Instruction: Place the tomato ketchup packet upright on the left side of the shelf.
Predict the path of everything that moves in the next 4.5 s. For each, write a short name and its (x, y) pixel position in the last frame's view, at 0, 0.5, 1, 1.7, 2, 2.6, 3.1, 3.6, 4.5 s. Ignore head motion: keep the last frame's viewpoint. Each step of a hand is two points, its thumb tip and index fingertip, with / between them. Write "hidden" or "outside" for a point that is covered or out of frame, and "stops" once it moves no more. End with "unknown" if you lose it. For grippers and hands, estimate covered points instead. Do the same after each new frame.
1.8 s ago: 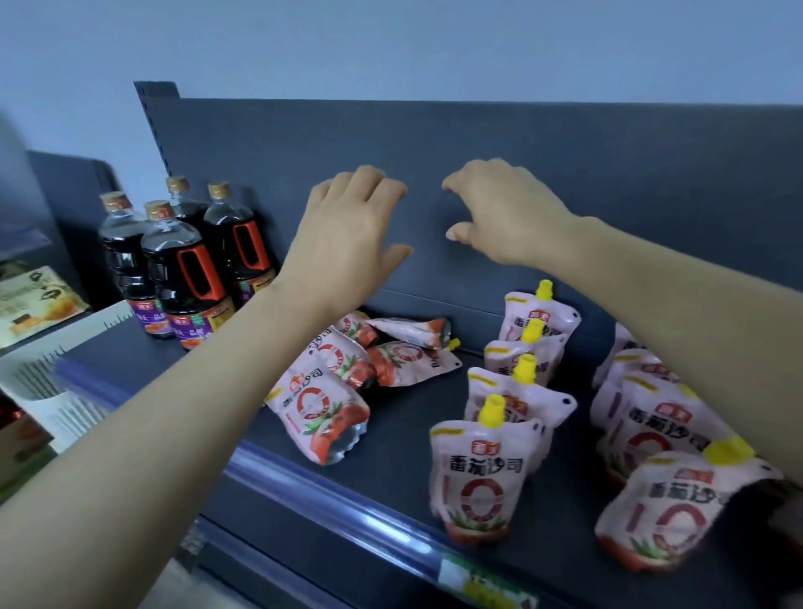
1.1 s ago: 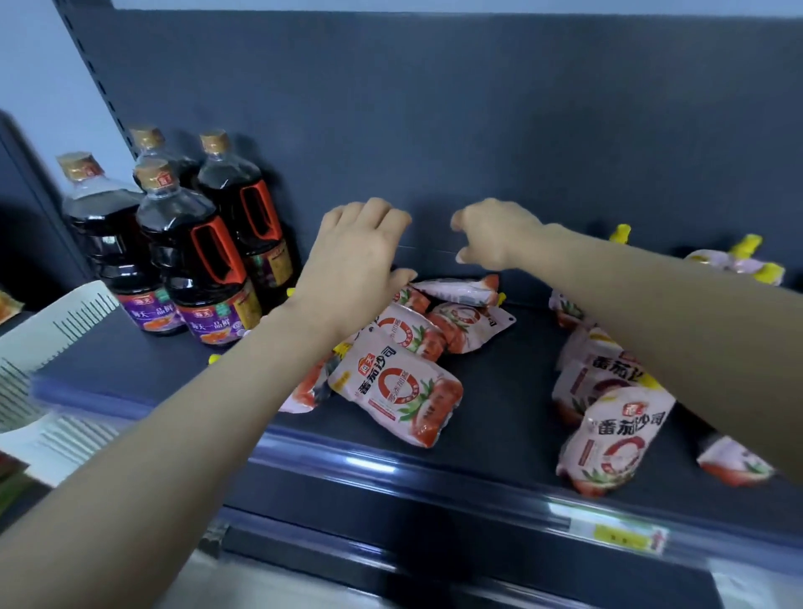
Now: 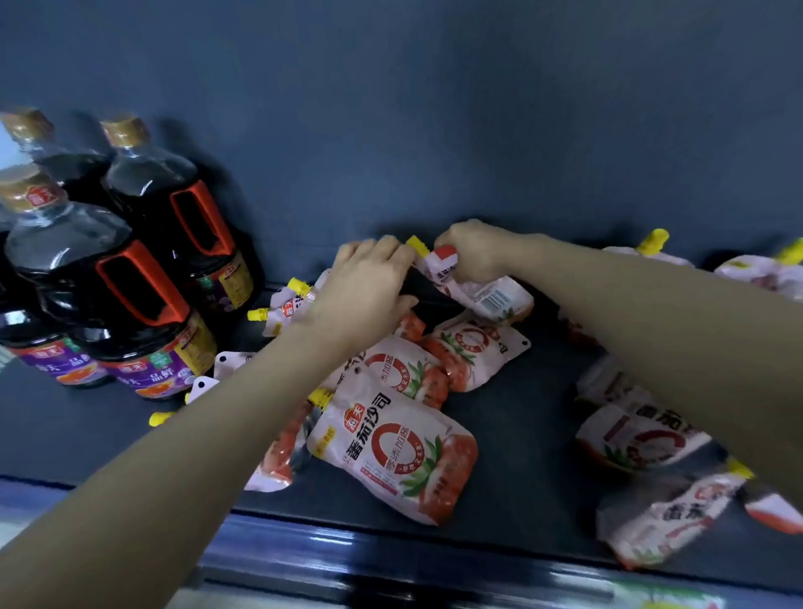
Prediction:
pink ketchup pouch with yellow cap: (479, 288) (511, 290) (538, 307) (563, 321) (550, 302) (523, 286) (514, 258) (515, 257) (501, 260)
pink ketchup pouch with yellow cap: (476, 348) (476, 348) (476, 348) (477, 346) (473, 314) (465, 308) (497, 328) (513, 338) (520, 352)
left hand: (412, 294)/(412, 254) (458, 304)/(462, 265) (478, 324)/(476, 286) (483, 336)/(468, 326) (476, 287)/(473, 284) (428, 283)/(447, 273) (459, 296)/(471, 293) (495, 304)/(490, 317) (436, 244)/(416, 145)
right hand: (456, 276)/(455, 272) (507, 259)/(494, 229) (550, 266)/(541, 258) (577, 279)/(577, 274) (563, 244)/(582, 250) (535, 236)/(551, 235) (508, 231)/(523, 229) (532, 215)/(554, 227) (481, 190)/(486, 132)

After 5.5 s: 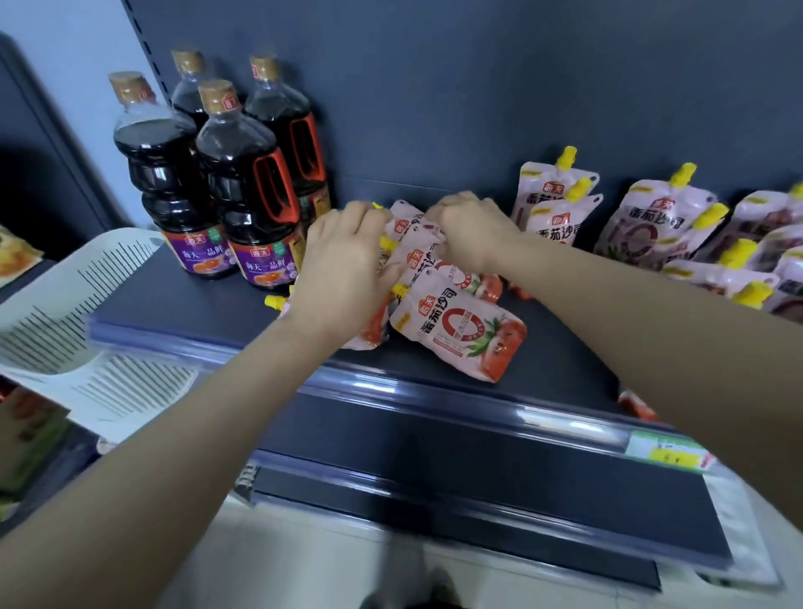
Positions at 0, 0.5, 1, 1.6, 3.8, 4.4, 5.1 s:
pink ketchup pouch with yellow cap: (452, 271) (454, 274) (452, 272) (460, 269) (570, 246) (541, 261) (541, 261)
pink ketchup pouch with yellow cap: (459, 324) (459, 326) (454, 331) (471, 335) (541, 309) stops
left hand: (396, 262)/(385, 221) (413, 302)/(385, 290) (413, 311)/(382, 275) (419, 296)/(414, 271) (553, 276)/(552, 264) (426, 126)/(422, 78) (361, 192)/(353, 149)
right hand: (443, 242)/(434, 225) (411, 269)/(396, 229) (413, 261)/(412, 235) (423, 253)/(426, 234) (609, 192)/(589, 195) (482, 135)/(489, 111) (402, 180)/(392, 153)

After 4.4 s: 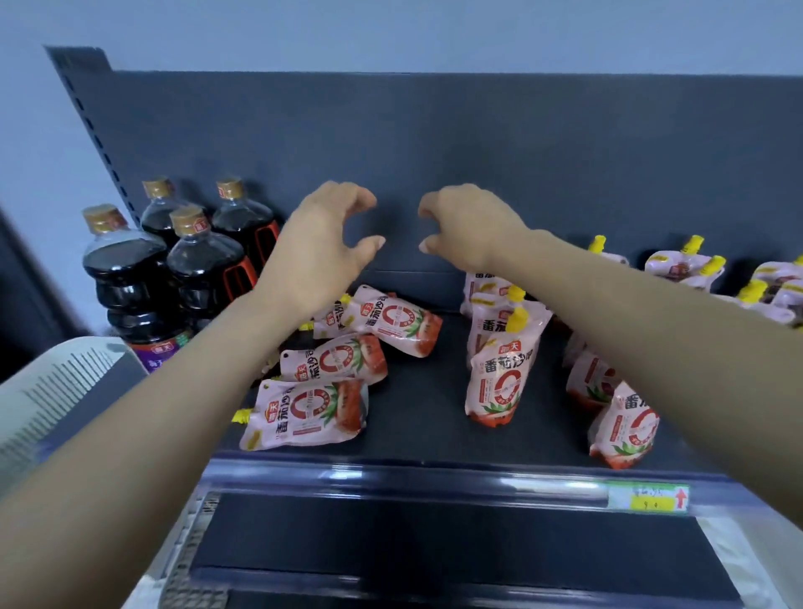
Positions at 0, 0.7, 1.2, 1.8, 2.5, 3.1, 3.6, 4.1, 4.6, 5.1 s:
pink ketchup pouch with yellow cap: (333, 319) (333, 319) (333, 319) (333, 319) (374, 311) (377, 261) (400, 256) stops
pink ketchup pouch with yellow cap: (394, 319) (394, 319) (396, 315) (390, 316) (384, 326) (397, 309) (398, 299) (402, 290) stops
left hand: (379, 237)/(372, 201) (326, 290)/(316, 254) (361, 314)/(331, 307) (360, 320)/(344, 335) (358, 331)/(337, 351) (389, 286)/(377, 297) (392, 280)/(387, 288) (398, 280)/(394, 280) (354, 210)/(341, 175) (281, 174)/(252, 108)
right hand: (428, 236)/(430, 215) (363, 272)/(351, 249) (370, 275)/(351, 257) (327, 291)/(321, 286) (330, 312)/(312, 317) (395, 228)/(391, 236) (427, 239)/(425, 239) (428, 229)/(417, 226) (384, 191)/(381, 159) (318, 158)/(317, 105)

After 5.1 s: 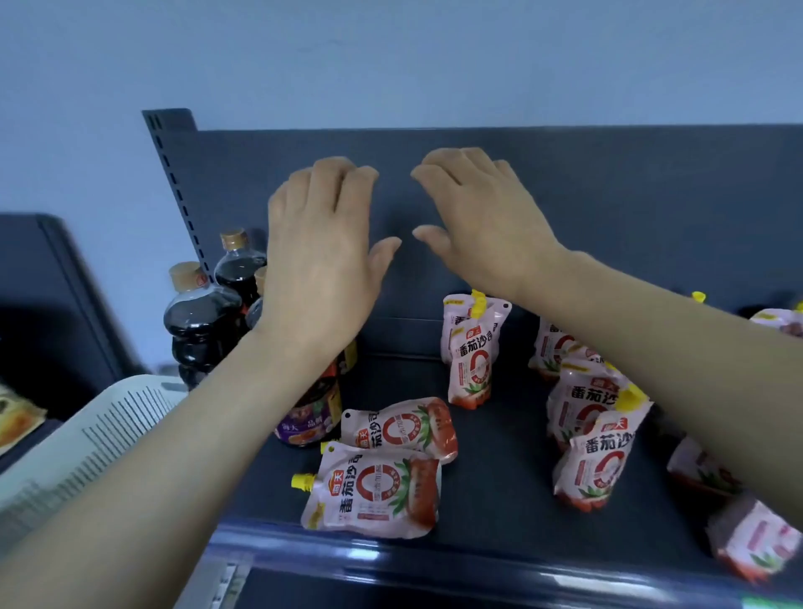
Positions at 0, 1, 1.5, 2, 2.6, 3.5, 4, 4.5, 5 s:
pink ketchup pouch with yellow cap: (399, 429) (399, 429) (407, 430) (419, 424) (456, 395) (487, 377) stops
pink ketchup pouch with yellow cap: (374, 490) (374, 490) (380, 486) (393, 474) (416, 459) (471, 442) (472, 455) stops
left hand: (385, 245)/(363, 180) (345, 488)/(287, 490) (344, 480)/(307, 504) (342, 463)/(332, 472) (405, 417)/(398, 419) (482, 418)/(475, 419) (576, 312)/(562, 273) outside outside
right hand: (419, 225)/(419, 170) (362, 421)/(362, 398) (361, 448)/(358, 415) (375, 427)/(373, 408) (472, 351)/(459, 358) (513, 341)/(500, 339) (591, 290)/(596, 263) outside outside

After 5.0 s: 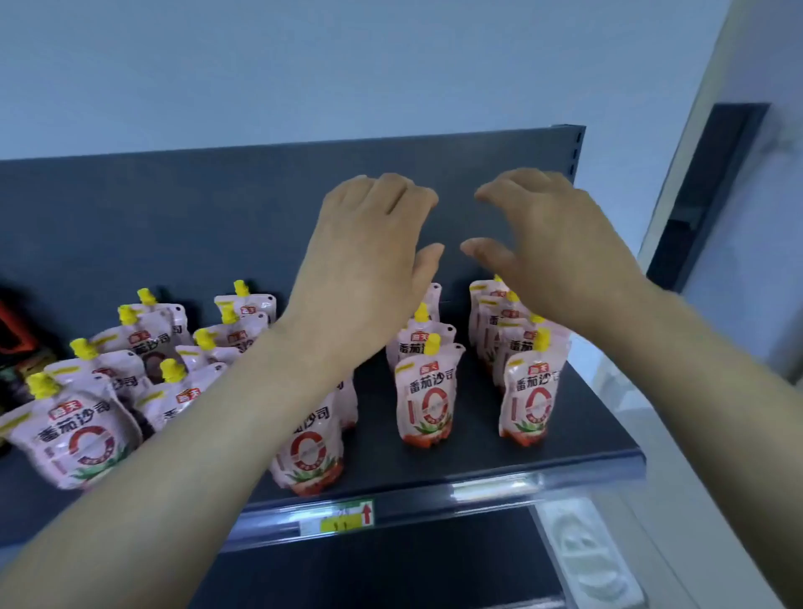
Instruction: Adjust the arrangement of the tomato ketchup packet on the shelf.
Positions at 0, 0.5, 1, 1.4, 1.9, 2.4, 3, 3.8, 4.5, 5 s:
pink ketchup pouch with yellow cap: (531, 394) (531, 394) (517, 394) (509, 395) (543, 411) (549, 411) (550, 410) (560, 408) stops
pink ketchup pouch with yellow cap: (521, 345) (521, 345) (521, 345) (518, 334) (518, 341) (520, 347) (526, 345) (538, 346) stops
left hand: (430, 249)/(420, 205) (523, 292)/(517, 258) (550, 353)/(532, 325) (526, 376)/(518, 376) (546, 385)/(545, 386) (552, 390)/(567, 387) (550, 387)/(548, 386) (533, 345)/(524, 332) (528, 345)/(517, 345) (522, 345)/(510, 345)
right hand: (466, 237)/(478, 190) (544, 263)/(552, 228) (555, 306)/(551, 287) (544, 339)/(567, 337) (541, 336)/(555, 340) (543, 339)/(544, 339) (546, 345)/(546, 344) (536, 304)/(530, 304) (527, 307)/(540, 310) (527, 310)/(530, 314)

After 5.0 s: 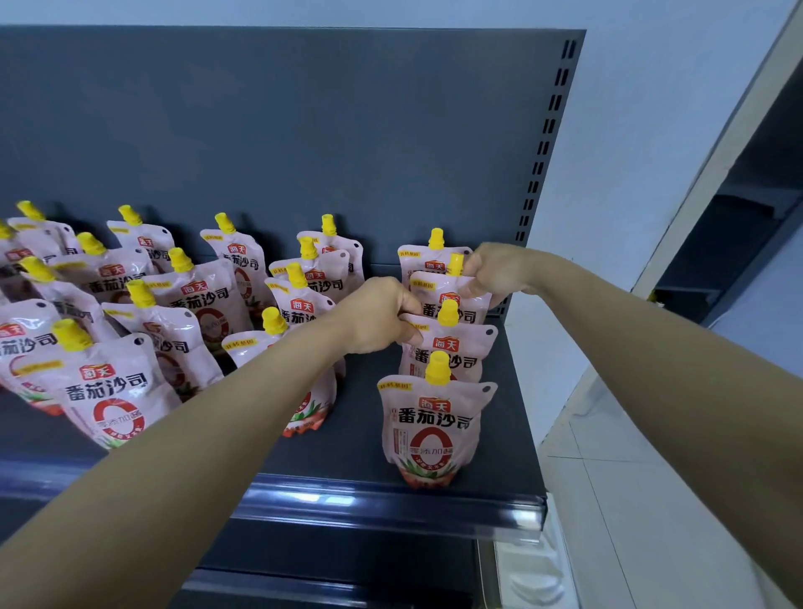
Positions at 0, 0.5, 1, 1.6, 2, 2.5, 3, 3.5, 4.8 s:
pink ketchup pouch with yellow cap: (296, 383) (296, 383) (296, 383) (296, 383) (296, 383) (296, 383) (296, 383) (296, 383) (245, 421)
left hand: (421, 338)/(410, 334) (421, 330)/(423, 330) (433, 293)/(428, 317) (429, 290)/(416, 296) (435, 297)/(418, 297) (433, 286)/(418, 292) (424, 282)/(427, 282) (389, 249)/(397, 239) (265, 379)/(280, 370)
right hand: (460, 292)/(467, 297) (460, 296)/(462, 296) (458, 264)/(466, 281) (456, 260)/(458, 269) (472, 251)/(477, 263) (466, 249)/(464, 258) (478, 232)/(473, 235) (424, 222)/(422, 213) (321, 302)/(325, 301)

